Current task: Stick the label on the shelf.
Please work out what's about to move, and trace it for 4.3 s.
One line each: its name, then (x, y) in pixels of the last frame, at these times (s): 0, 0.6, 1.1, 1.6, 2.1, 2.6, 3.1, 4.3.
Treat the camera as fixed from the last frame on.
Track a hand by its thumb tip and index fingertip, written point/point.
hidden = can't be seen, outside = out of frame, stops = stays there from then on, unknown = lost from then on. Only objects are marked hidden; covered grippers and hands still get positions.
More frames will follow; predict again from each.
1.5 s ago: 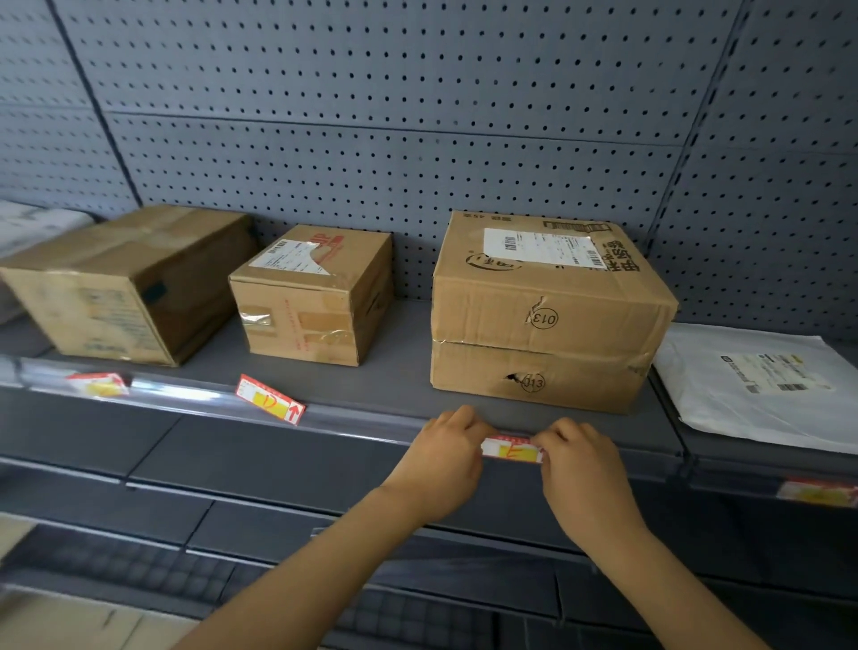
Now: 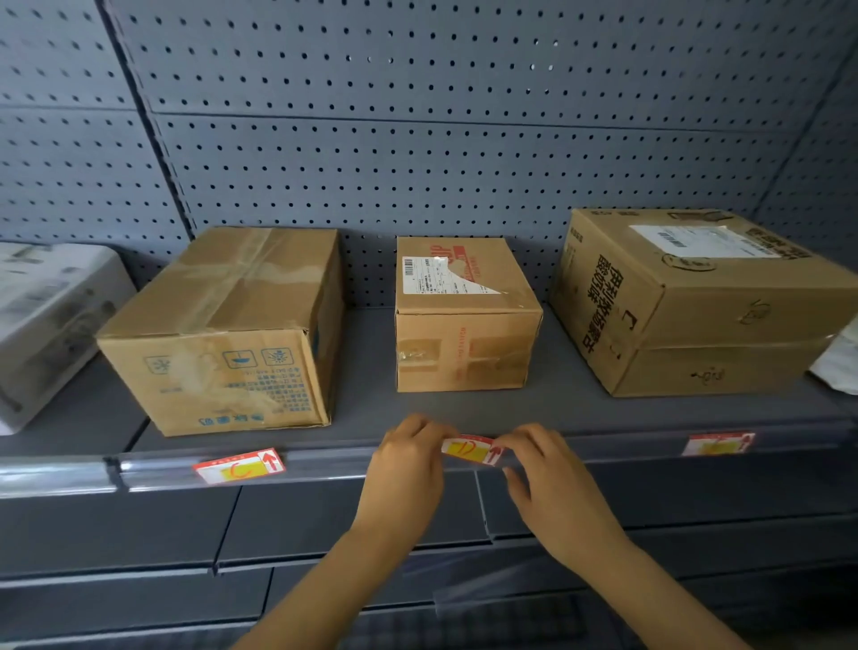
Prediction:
red and yellow label C: (239, 466) (239, 466) (239, 466) (239, 466) (244, 465) (236, 471) (209, 472) outside
left hand: (434, 453)/(455, 440) (424, 474)/(440, 459) (424, 480)/(436, 465) (393, 531)/(398, 490) (211, 472)/(211, 473) (190, 525)/(227, 485) (200, 505)/(223, 454) outside
right hand: (504, 465)/(494, 442) (510, 466)/(502, 458) (504, 477)/(490, 455) (484, 494)/(472, 464) (272, 479)/(261, 458) (274, 483)/(258, 474) (275, 515)/(264, 471) outside

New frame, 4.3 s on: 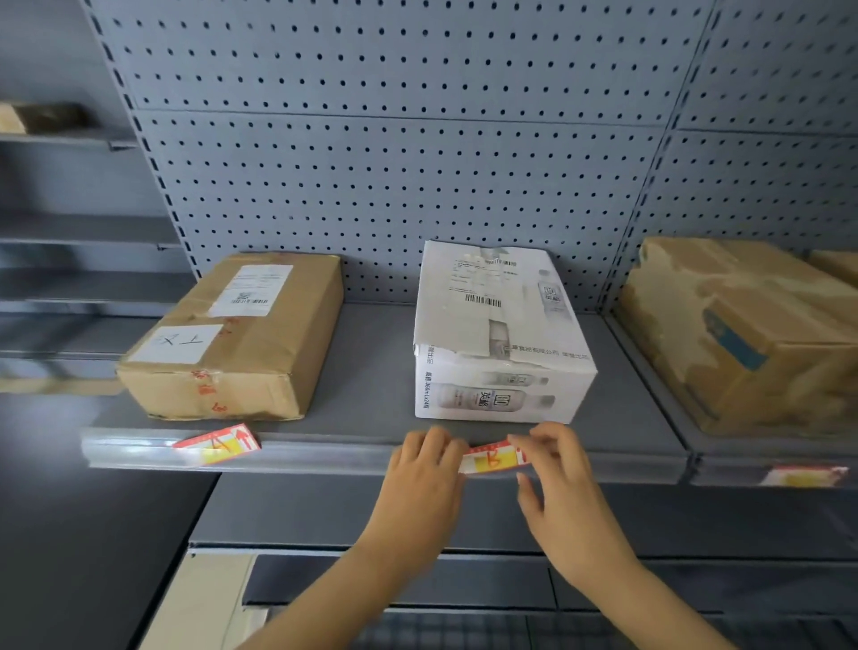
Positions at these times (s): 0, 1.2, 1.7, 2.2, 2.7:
red and yellow label B: (492, 457) (514, 466) stops
red and yellow label A: (216, 444) (216, 444) (182, 447) (165, 451) (195, 455)
left hand: (459, 495)/(468, 464) (401, 515)/(426, 487) (173, 491)/(190, 458) (171, 450)/(191, 429) (191, 463)/(202, 450)
right hand: (520, 479)/(511, 442) (459, 530)/(443, 493) (240, 473)/(223, 433) (232, 463)/(224, 429) (267, 518)/(259, 455)

